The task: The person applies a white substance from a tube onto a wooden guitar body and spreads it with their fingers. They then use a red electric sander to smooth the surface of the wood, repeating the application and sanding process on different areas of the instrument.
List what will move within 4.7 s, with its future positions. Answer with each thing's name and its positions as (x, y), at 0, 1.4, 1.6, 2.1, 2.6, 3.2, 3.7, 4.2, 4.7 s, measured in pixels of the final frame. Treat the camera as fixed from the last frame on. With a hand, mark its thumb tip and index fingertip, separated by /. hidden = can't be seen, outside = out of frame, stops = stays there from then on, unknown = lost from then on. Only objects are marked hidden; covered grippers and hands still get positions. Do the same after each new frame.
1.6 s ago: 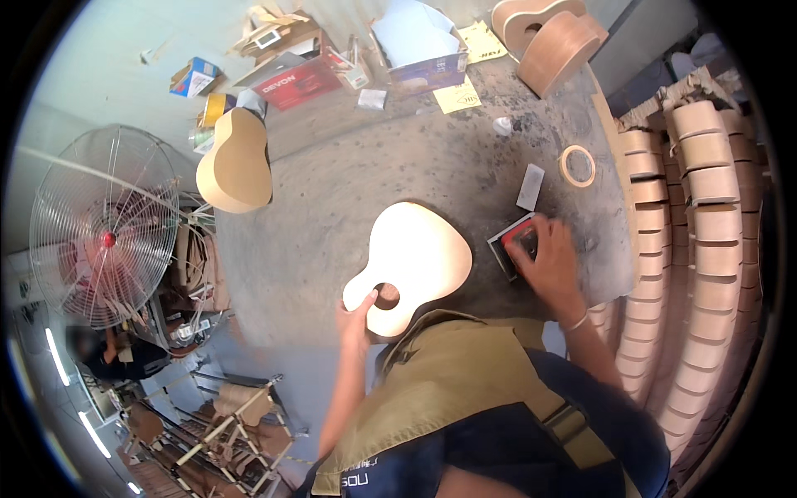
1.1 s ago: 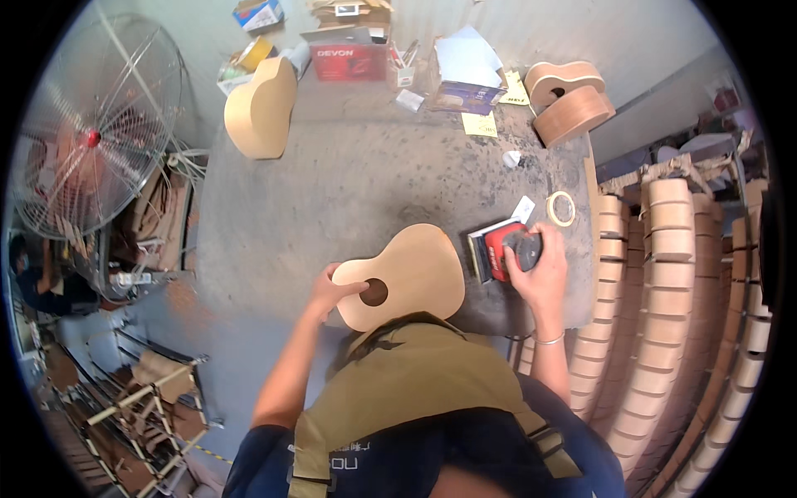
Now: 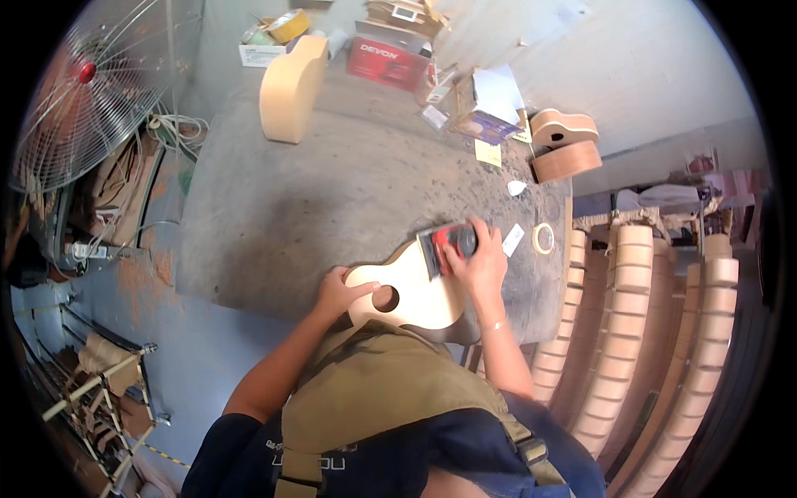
red electric sander: (448, 247) (474, 229) (484, 252) (489, 296) (493, 282) (494, 289) (488, 267) (495, 304) (469, 275)
left hand: (376, 287)/(357, 277) (358, 279)/(340, 269) (370, 284)/(354, 244) (438, 298)/(432, 249) (447, 294)/(438, 253) (449, 294)/(439, 252) (448, 296)/(437, 253) (447, 294)/(437, 251) (405, 264)/(402, 256)
right hand: (452, 247)/(475, 219) (473, 225)/(492, 202) (500, 246)/(508, 228) (504, 286)/(502, 272) (504, 271)/(503, 254) (505, 279)/(503, 263) (500, 256)/(497, 238) (504, 294)/(503, 274) (469, 276)/(487, 245)

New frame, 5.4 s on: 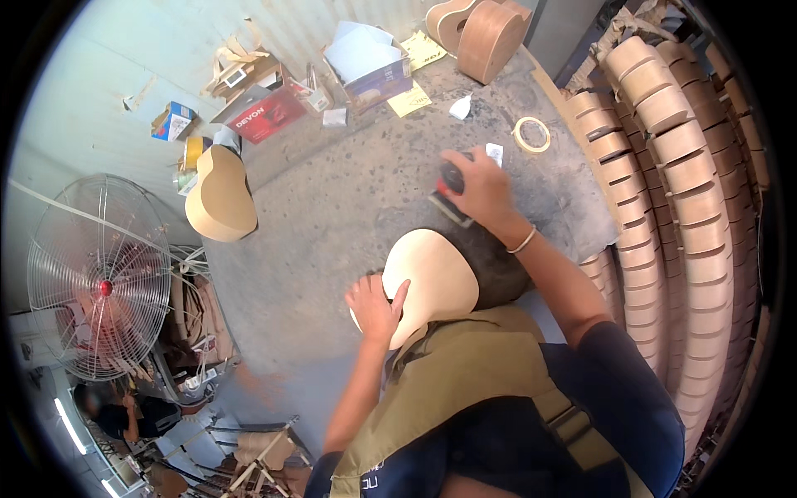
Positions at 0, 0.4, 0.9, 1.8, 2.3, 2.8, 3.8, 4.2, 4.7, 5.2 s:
red electric sander: (453, 194) (532, 237) (545, 275) (525, 270) (522, 282) (520, 278) (414, 241) (414, 238) (506, 218) (516, 252)
small white glue bottle: (461, 108) (461, 108) (459, 109) (418, 257) (418, 255) (408, 250) (371, 272) (369, 273) (382, 266) (414, 265)
left hand: (404, 285)/(380, 279) (392, 223)/(378, 213) (458, 117)/(442, 111) (422, 263)/(418, 258) (422, 261)/(417, 255) (412, 256)/(406, 250) (375, 275)/(373, 277) (371, 275)/(368, 277) (385, 271)/(381, 271) (418, 268)/(411, 269)
right hand: (448, 189)/(450, 159) (539, 241)/(549, 205) (546, 289)/(565, 253) (530, 291)/(550, 251) (526, 302)/(544, 262) (522, 297)/(541, 258) (421, 242)/(409, 205) (416, 244)/(405, 208) (513, 224)/(522, 185) (523, 261)/(535, 220)

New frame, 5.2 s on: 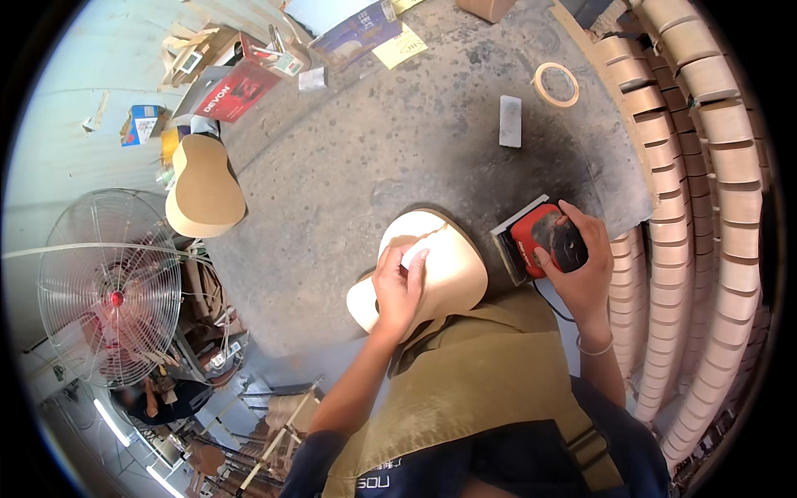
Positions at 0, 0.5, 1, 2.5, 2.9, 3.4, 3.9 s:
red electric sander: (538, 240) (541, 241) (469, 234) (439, 173) (521, 209) (524, 228) (524, 230)
small white glue bottle: (415, 253) (402, 242) (377, 250) (368, 258) (394, 255) (402, 253) (386, 246)
left hand: (423, 251)/(415, 251) (413, 240)/(404, 241) (376, 257)/(373, 257) (368, 264)/(365, 265) (396, 258)/(389, 260) (408, 251)/(402, 252) (391, 243)/(386, 246)
right hand: (546, 250)/(563, 203) (549, 252)/(565, 205) (475, 254)/(466, 208) (441, 182)/(422, 141) (530, 219)/(536, 168) (531, 241)/(541, 191) (531, 244)/(541, 194)

